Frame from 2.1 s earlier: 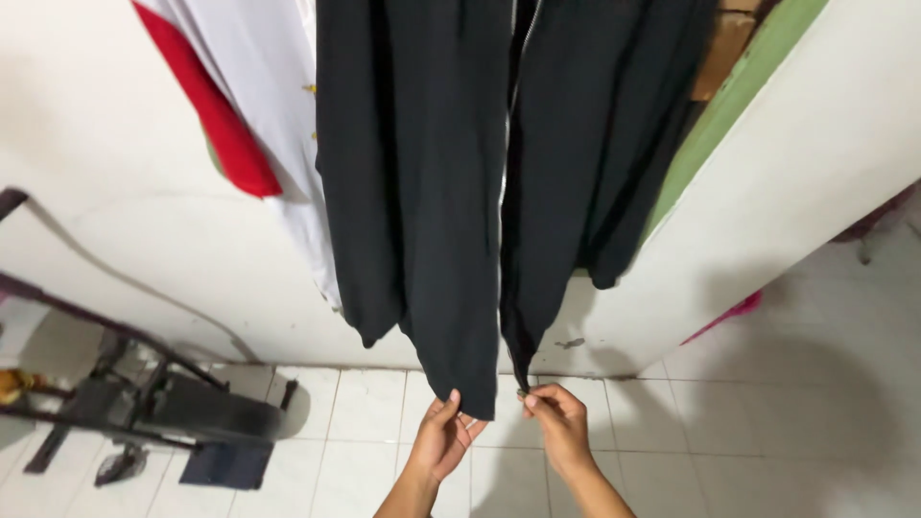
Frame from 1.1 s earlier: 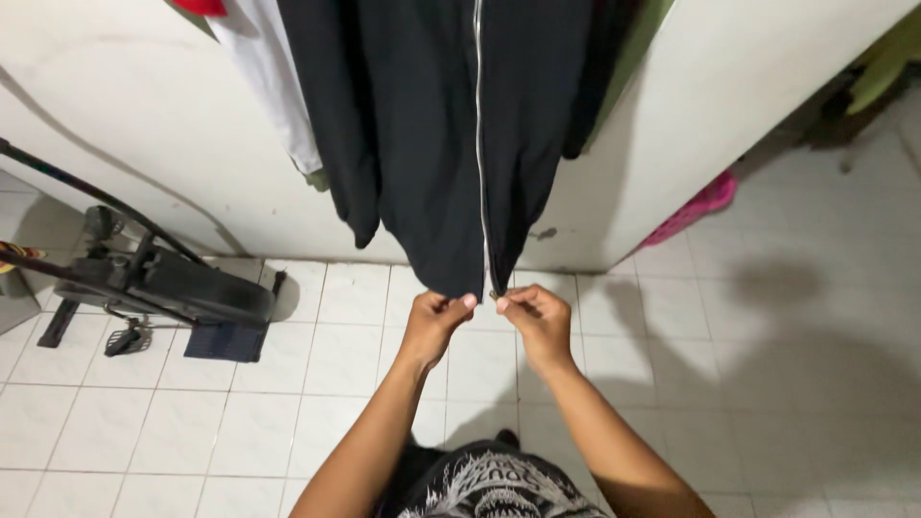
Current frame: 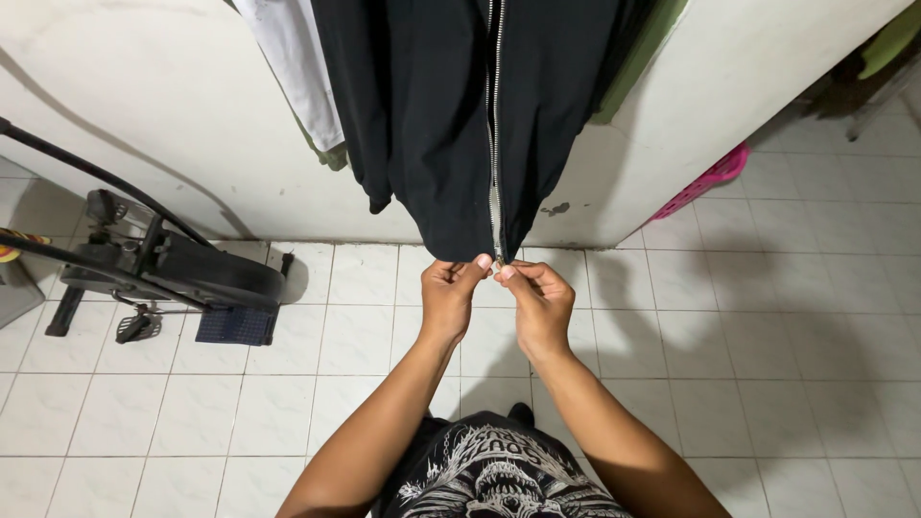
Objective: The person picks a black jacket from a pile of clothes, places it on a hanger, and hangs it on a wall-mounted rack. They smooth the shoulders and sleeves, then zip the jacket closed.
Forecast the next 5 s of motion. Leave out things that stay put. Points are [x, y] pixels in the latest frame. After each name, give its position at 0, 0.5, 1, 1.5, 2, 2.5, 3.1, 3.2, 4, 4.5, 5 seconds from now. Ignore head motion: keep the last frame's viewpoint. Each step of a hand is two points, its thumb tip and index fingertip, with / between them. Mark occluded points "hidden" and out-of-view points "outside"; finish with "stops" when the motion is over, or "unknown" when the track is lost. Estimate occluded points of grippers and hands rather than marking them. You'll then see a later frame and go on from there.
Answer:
black zip-up jacket: [468, 108] [474, 112] [468, 114] [462, 99] [467, 91] [467, 81] [467, 69] [470, 70] [466, 73] [472, 67] [472, 61]
left hand: [486, 263]/[480, 256] [490, 265]/[486, 265] [481, 282]/[478, 283] [481, 247]/[477, 252] [480, 246]/[474, 249] [499, 226]/[495, 228] [486, 225]/[482, 233] [485, 228]/[480, 235] [483, 231]/[486, 236] [487, 246]/[487, 248] [476, 228]/[478, 233]
right hand: [505, 270]/[508, 275] [507, 271]/[512, 273] [495, 286]/[494, 284] [488, 263]/[483, 263] [488, 255]/[484, 257] [505, 235]/[502, 237] [495, 229]/[492, 238] [494, 231]/[490, 241] [494, 234]/[492, 207] [489, 220]/[492, 224] [485, 193]/[495, 203]

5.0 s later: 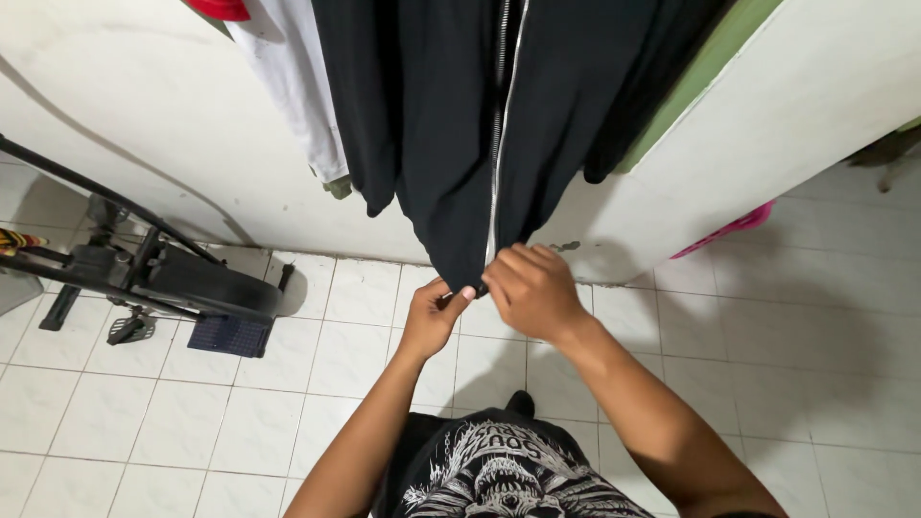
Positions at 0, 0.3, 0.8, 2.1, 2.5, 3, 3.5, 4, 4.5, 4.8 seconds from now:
black zip-up jacket: [482, 122] [482, 120] [483, 109] [483, 100] [487, 69] [490, 72] [482, 93] [482, 105] [485, 95] [490, 81]
left hand: [474, 294]/[475, 299] [468, 299]/[473, 307] [478, 292]/[478, 300] [495, 297]/[490, 296] [499, 289]/[471, 292] [498, 283]/[485, 293] [493, 284]/[479, 297] [503, 287]/[477, 271] [509, 270]/[466, 183] [498, 252]/[491, 216]
right hand: [484, 269]/[495, 279] [475, 301]/[485, 313] [487, 258]/[493, 270] [489, 274]/[489, 278] [492, 274]/[492, 281] [498, 276]/[500, 288] [490, 270]/[501, 284] [497, 244]/[500, 252] [504, 236]/[506, 238] [506, 234]/[511, 238]

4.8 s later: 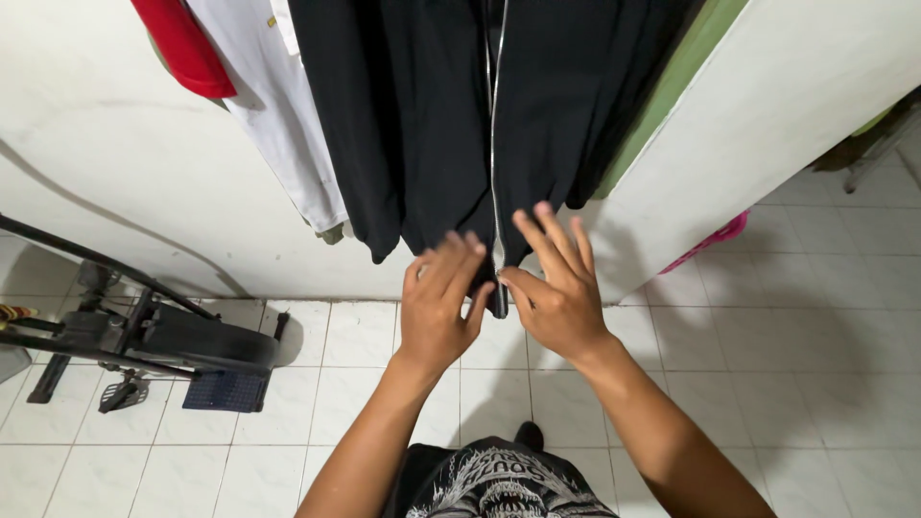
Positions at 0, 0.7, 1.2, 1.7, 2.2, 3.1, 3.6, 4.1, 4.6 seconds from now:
black zip-up jacket: [472, 129] [479, 92] [479, 91] [467, 161] [470, 168] [475, 143] [486, 131] [480, 116] [455, 108]
left hand: [494, 285]/[484, 251] [493, 285]/[467, 228] [494, 302]/[465, 229] [505, 305]/[491, 315] [504, 322]/[494, 329] [503, 291]/[484, 297] [513, 282]/[494, 295] [502, 281]/[481, 285] [478, 266]/[456, 261]
right hand: [500, 267]/[505, 271] [511, 268]/[518, 273] [512, 266]/[518, 271] [505, 282]/[506, 285] [510, 279]/[514, 288] [501, 269]/[511, 284] [516, 215]/[522, 224] [501, 253]/[511, 267] [466, 208]/[478, 226]

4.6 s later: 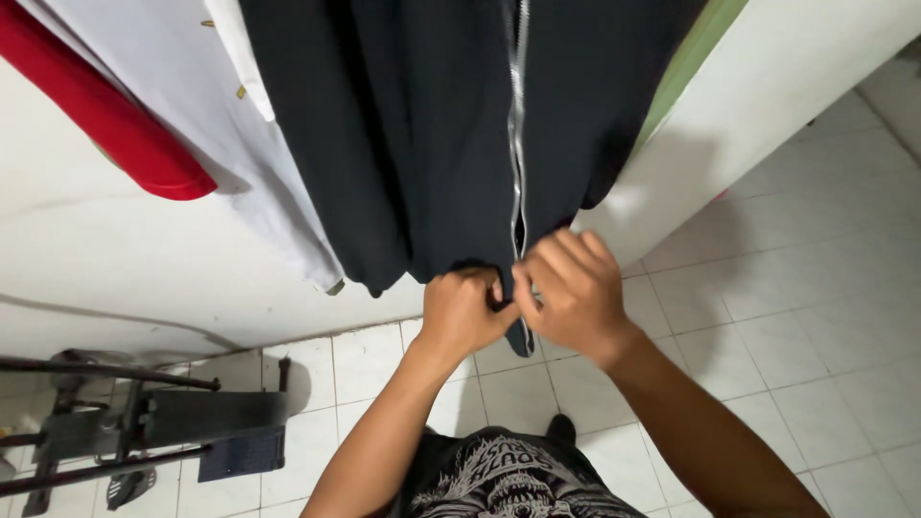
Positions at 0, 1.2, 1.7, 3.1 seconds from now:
black zip-up jacket: [468, 144] [483, 150] [491, 162] [470, 123]
left hand: [517, 305]/[492, 303] [537, 324]/[517, 324] [545, 332]/[529, 339] [511, 312]/[496, 318]
right hand: [513, 263]/[527, 278] [548, 305]/[554, 317] [571, 283]/[573, 295] outside

